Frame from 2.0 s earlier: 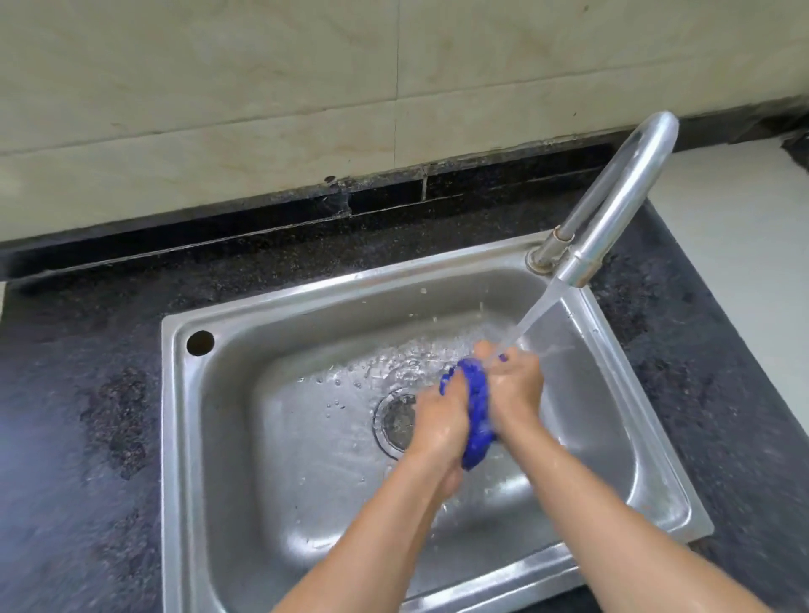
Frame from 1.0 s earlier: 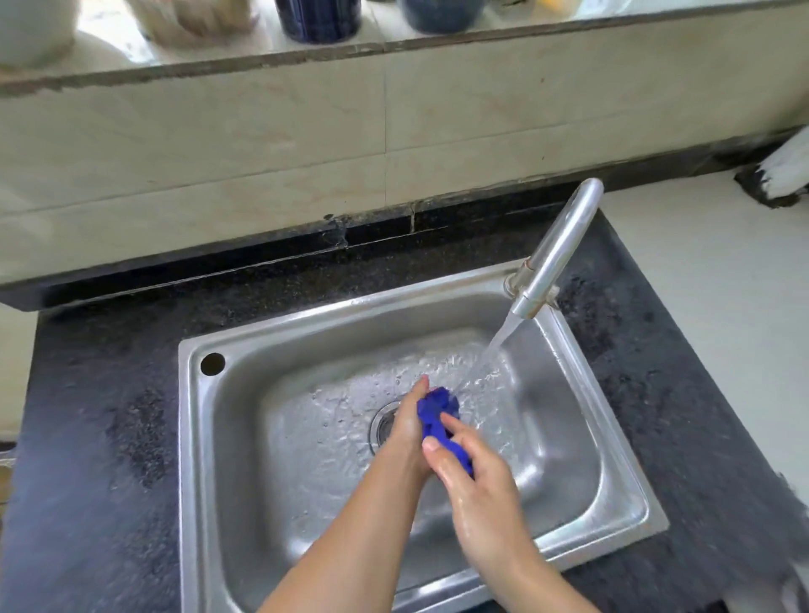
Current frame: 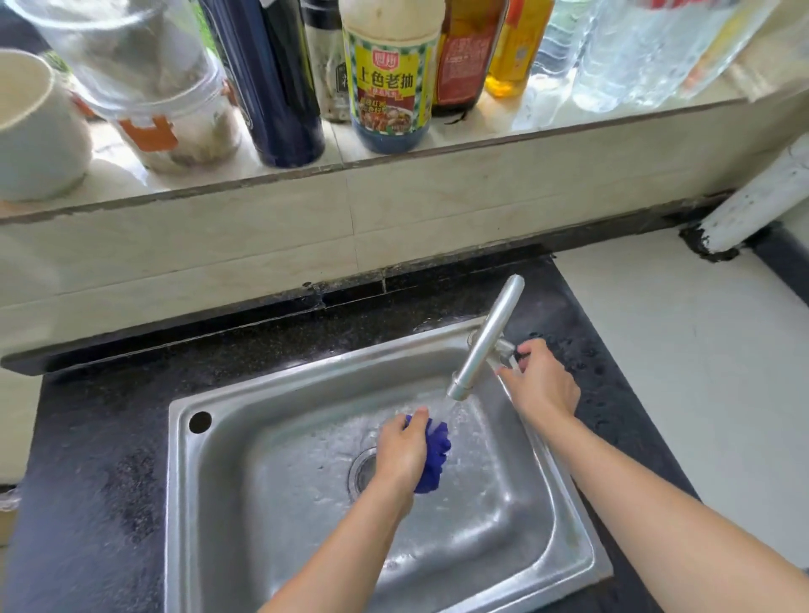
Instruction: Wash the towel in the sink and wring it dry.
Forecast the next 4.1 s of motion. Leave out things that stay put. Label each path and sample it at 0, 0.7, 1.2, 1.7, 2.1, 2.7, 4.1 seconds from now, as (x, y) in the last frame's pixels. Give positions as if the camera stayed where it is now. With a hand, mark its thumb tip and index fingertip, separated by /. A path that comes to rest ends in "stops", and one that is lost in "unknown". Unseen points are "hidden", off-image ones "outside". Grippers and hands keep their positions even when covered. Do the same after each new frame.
blue towel: (432, 452) (425, 437) (326, 493) (273, 528) (356, 520) (361, 517) (370, 441)
left hand: (426, 413)/(433, 430) (416, 413)/(430, 416) (271, 396)/(271, 417) (278, 486)/(308, 517) (329, 469)/(369, 479) (383, 561)/(366, 534) (367, 537)/(351, 494)
right hand: (499, 363)/(519, 351) (455, 431)/(450, 398) (328, 481)/(339, 466) (262, 567)/(253, 534) (379, 464)/(350, 461) (351, 463)/(321, 478) (366, 408)/(357, 419)

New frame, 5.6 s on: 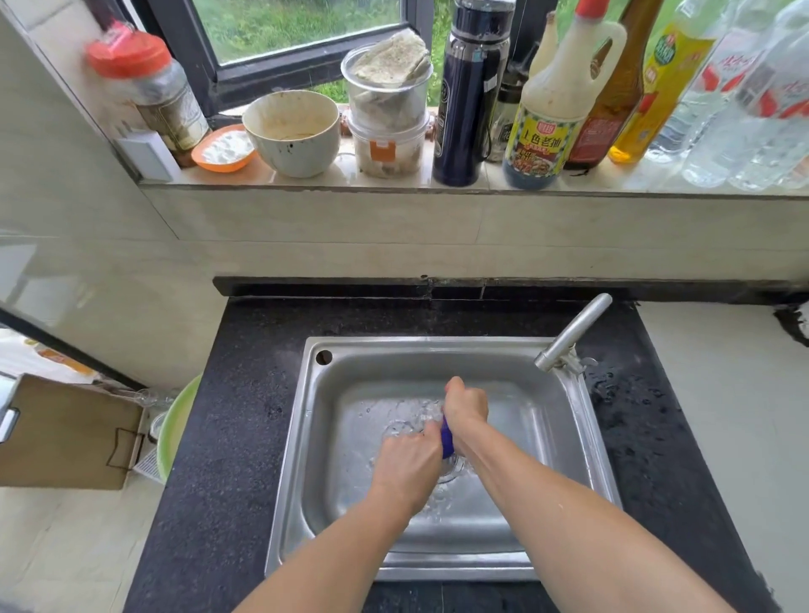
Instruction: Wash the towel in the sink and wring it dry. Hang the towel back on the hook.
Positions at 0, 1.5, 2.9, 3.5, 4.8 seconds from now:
blue towel: (446, 437) (427, 415) hidden hidden hidden
left hand: (423, 444)/(425, 429) (382, 391)/(370, 401) unknown
right hand: (451, 390)/(445, 405) (456, 371)/(414, 382) unknown

